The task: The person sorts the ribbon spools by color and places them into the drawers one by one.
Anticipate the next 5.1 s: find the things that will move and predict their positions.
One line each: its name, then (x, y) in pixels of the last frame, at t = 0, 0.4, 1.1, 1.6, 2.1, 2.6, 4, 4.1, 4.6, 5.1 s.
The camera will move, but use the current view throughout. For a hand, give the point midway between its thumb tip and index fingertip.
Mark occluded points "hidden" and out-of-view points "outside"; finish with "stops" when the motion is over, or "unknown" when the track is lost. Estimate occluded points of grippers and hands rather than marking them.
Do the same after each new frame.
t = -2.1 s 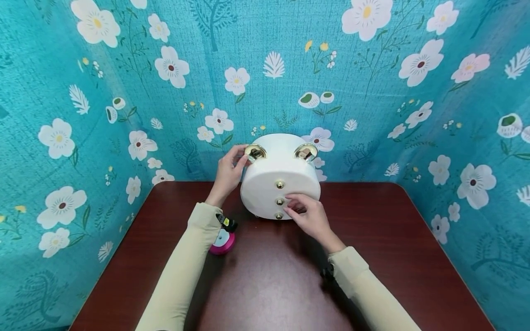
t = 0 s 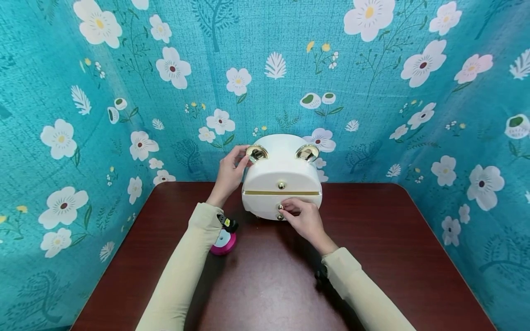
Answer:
wide white middle drawer with gold knob: (282, 204) (282, 206) (282, 208) (283, 211) (283, 214) (282, 217) stops
left hand: (255, 151) (255, 151) (255, 151) (255, 151) (255, 151) (256, 151) (255, 151) (255, 151) (256, 153) (242, 168)
right hand: (285, 208) (285, 211) (286, 219) (286, 224) (287, 228) (287, 232) (286, 238) (285, 238) unknown

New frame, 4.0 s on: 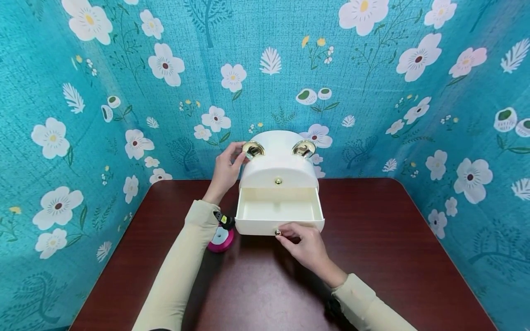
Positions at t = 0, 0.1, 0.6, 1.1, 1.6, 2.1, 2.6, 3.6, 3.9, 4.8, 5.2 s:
cream ribbon spool: hidden hidden hidden (205, 218) (205, 218) (205, 218) (205, 218) (205, 219) (203, 217) (206, 206) (208, 203)
left hand: (251, 148) (251, 148) (252, 150) (238, 166) (204, 197) (200, 214) (204, 217) (212, 219) (210, 219) (211, 207) (214, 204)

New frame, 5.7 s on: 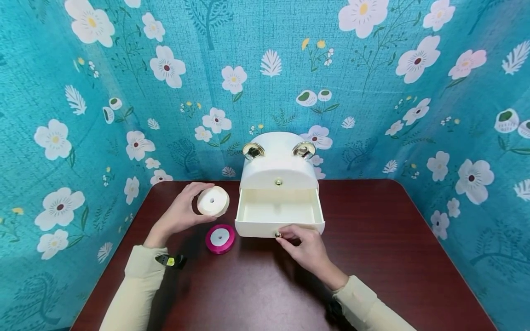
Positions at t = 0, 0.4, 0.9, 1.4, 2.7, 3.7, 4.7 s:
cream ribbon spool: (213, 201) (217, 199) (225, 198) (244, 198) (265, 206) (272, 212) (275, 210)
left hand: (218, 203) (222, 201) (232, 200) (250, 201) (270, 207) (275, 214) (273, 205)

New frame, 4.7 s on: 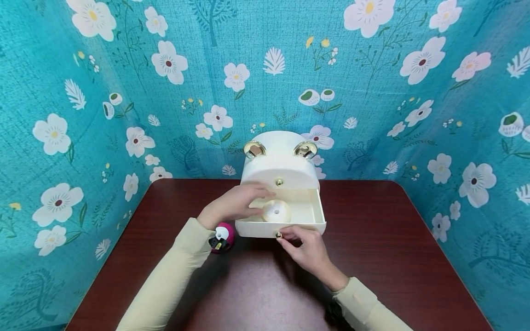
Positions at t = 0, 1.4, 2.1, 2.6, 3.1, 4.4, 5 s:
wide white middle drawer with gold knob: (280, 220) (281, 219) (281, 217) (281, 216) (281, 213) (280, 207) (280, 205)
left hand: (274, 204) (254, 160) stops
right hand: (284, 237) (284, 238) (285, 235) (284, 232) (284, 229) (284, 217) (284, 213)

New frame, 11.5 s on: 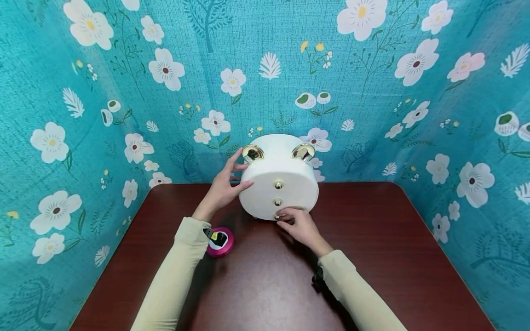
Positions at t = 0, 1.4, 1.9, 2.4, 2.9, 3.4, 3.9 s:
right hand: (281, 219) (280, 221) (280, 221) (280, 226) (281, 232) (281, 234) (282, 238)

